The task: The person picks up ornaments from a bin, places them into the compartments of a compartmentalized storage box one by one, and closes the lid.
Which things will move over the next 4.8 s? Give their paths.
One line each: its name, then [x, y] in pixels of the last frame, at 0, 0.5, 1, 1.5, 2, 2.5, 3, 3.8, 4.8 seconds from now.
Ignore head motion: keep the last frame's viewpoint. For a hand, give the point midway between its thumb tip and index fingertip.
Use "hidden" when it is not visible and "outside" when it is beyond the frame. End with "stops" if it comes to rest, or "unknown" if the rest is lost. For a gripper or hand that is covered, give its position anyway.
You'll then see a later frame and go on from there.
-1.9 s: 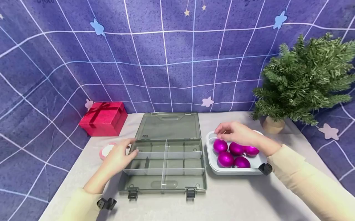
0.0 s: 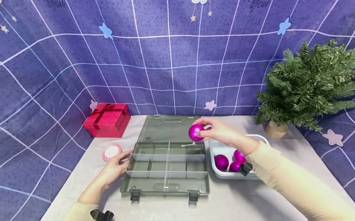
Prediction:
magenta ball ornament: [196, 133] [158, 142] [147, 147] [144, 151] stops
magenta ball ornament: [221, 162] [221, 162] [221, 162] [221, 162] [221, 162] [221, 162] [221, 162] [224, 151] [211, 131]
right hand: [191, 131] [154, 140] [144, 145] [145, 149] [148, 145] [158, 134] [202, 134] [219, 149] [207, 131]

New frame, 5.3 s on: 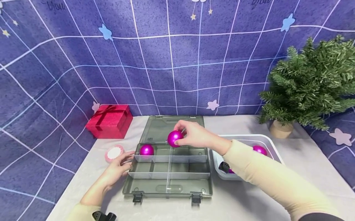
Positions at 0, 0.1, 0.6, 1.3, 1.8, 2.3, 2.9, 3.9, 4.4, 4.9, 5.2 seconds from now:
magenta ball ornament: [175, 139] [170, 140] [163, 146] [161, 151] stops
magenta ball ornament: [231, 171] [231, 171] [231, 171] [231, 171] [231, 171] [231, 171] [237, 167] [215, 141] [186, 145] [182, 148] [182, 150]
right hand: [172, 138] [167, 139] [159, 145] [163, 145] [195, 128] [225, 149] [229, 167] [208, 139] [181, 144] [178, 147] [178, 149]

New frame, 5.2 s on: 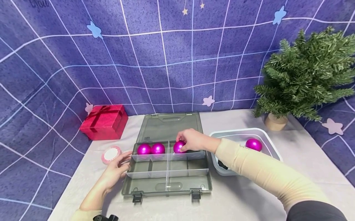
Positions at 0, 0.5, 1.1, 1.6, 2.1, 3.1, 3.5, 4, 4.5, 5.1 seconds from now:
magenta ball ornament: [245, 154] [245, 154] [245, 154] [245, 154] [245, 154] [236, 148] [215, 140] [196, 140] [193, 145] [196, 147]
right hand: [176, 147] [176, 147] [178, 139] [198, 125] [224, 138] [227, 145] [211, 135] [190, 136] [187, 142] [193, 143]

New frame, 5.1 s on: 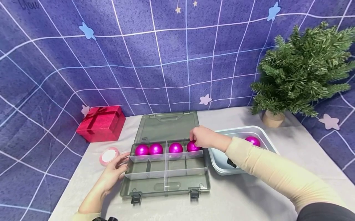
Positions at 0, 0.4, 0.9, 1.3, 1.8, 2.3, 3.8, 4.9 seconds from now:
magenta ball ornament: [252, 142] [252, 142] [252, 142] [254, 143] [251, 145] [248, 147] [170, 152] [139, 165]
right hand: [191, 143] [193, 136] [228, 128] [240, 139] [244, 146] [238, 145] [166, 149] [136, 162]

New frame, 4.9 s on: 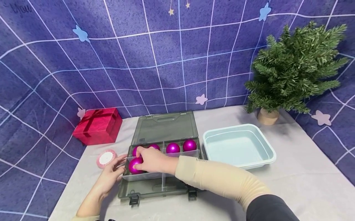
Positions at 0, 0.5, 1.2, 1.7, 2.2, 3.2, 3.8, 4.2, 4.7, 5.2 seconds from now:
translucent gray lidded compartment box: [165, 156] [165, 156] [165, 156] [165, 156] [164, 156] [163, 152] [161, 152] [160, 154] [160, 162] [161, 166]
left hand: [122, 161] [122, 162] [113, 138] [122, 120] [126, 125] [121, 115] [111, 115] [107, 122] [103, 142] [103, 165]
right hand: [133, 163] [135, 165] [166, 128] [190, 105] [189, 112] [189, 105] [192, 105] [193, 111] [198, 129] [202, 154]

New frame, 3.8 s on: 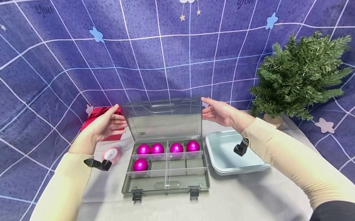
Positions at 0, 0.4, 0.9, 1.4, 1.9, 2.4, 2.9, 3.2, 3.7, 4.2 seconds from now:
translucent gray lidded compartment box: [167, 150] [166, 151] [166, 159] [167, 163] stops
left hand: [119, 113] [116, 119] [112, 137] [111, 160] [113, 169] [118, 171] [124, 166] [137, 165] [182, 186] [183, 186]
right hand: [198, 107] [199, 112] [203, 130] [207, 153] [208, 169] [207, 176] [207, 177] stops

